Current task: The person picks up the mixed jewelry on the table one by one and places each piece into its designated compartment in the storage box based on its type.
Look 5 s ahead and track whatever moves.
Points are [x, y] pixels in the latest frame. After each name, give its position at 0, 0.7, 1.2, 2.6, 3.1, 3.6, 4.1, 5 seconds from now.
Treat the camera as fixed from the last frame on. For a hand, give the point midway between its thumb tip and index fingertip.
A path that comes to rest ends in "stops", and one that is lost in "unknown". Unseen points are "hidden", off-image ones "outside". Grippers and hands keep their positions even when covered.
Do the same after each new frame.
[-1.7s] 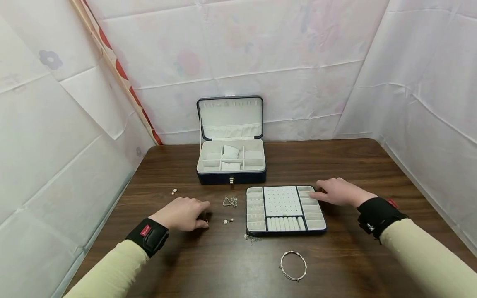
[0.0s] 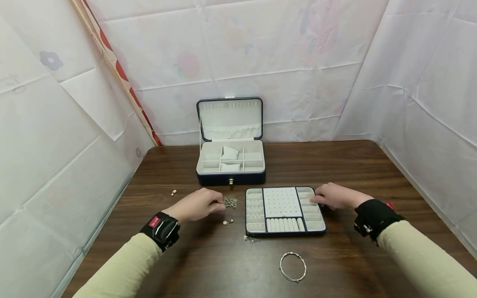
left hand: [216, 210] [233, 200] [239, 198] [258, 217] [259, 222] [259, 224] [263, 224] [266, 221]

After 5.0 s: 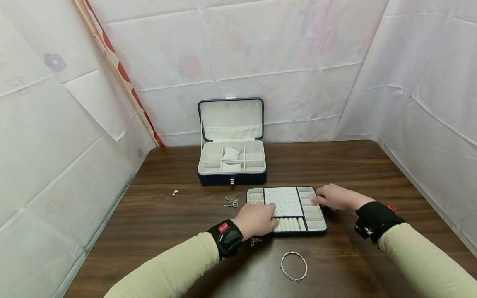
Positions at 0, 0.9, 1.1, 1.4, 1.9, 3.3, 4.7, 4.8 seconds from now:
left hand: [267, 221] [265, 223] [265, 222] [265, 222] [264, 222] [245, 203] [223, 222] [222, 221]

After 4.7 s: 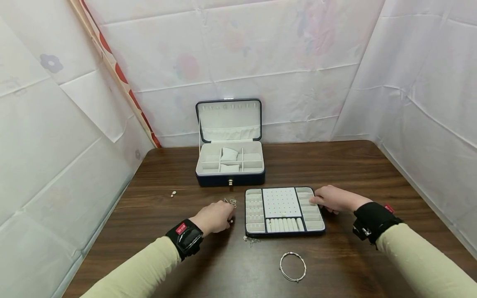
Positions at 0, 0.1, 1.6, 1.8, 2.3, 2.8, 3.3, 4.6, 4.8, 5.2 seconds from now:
left hand: [221, 223] [221, 223] [220, 223] [219, 224] [220, 217] [226, 210] [231, 205] [235, 198] stops

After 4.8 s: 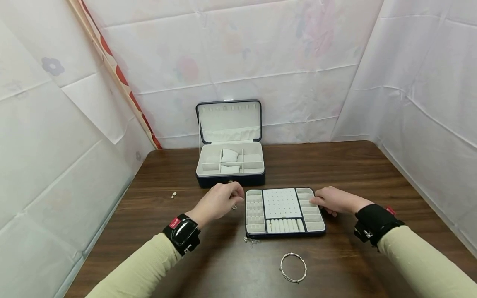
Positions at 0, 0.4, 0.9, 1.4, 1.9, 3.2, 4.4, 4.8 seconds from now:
left hand: [236, 200] [236, 199] [237, 197] [242, 197] [242, 197] [247, 204] [254, 210] [254, 210]

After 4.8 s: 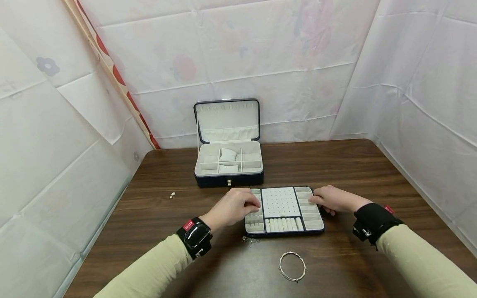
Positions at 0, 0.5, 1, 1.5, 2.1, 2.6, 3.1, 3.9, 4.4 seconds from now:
left hand: [253, 209] [254, 209] [254, 209] [254, 211] [257, 212] [260, 213] [261, 213] stops

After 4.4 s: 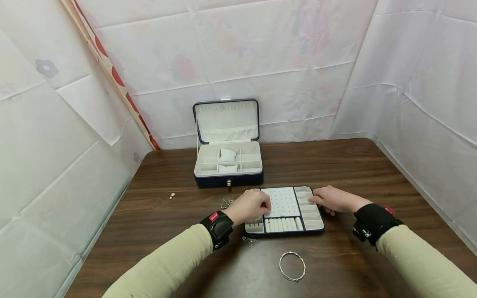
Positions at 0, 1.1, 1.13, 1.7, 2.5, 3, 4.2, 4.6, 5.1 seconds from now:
left hand: [263, 214] [263, 214] [262, 214] [262, 214] [264, 213] [263, 207] [235, 198] [224, 198] [212, 196]

